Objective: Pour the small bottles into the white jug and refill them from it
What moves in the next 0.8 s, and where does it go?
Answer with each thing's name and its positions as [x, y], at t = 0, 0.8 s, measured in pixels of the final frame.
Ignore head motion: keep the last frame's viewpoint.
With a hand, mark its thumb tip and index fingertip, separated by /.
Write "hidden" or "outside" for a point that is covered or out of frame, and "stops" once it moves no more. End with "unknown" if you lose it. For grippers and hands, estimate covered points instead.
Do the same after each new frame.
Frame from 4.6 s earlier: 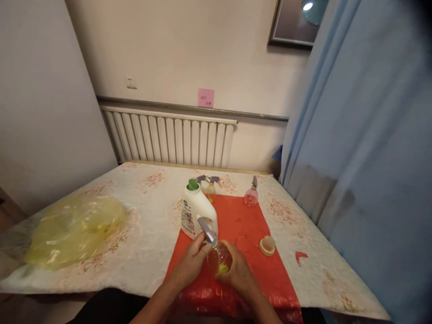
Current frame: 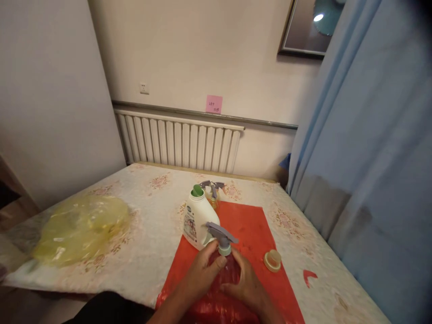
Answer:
pink clear spray bottle: [227, 271] [219, 277]
grey trigger spray head: [222, 237] [193, 197]
left hand: [226, 256]/[230, 240] [199, 211]/[209, 205]
right hand: [220, 288]/[219, 245] [219, 296]/[217, 254]

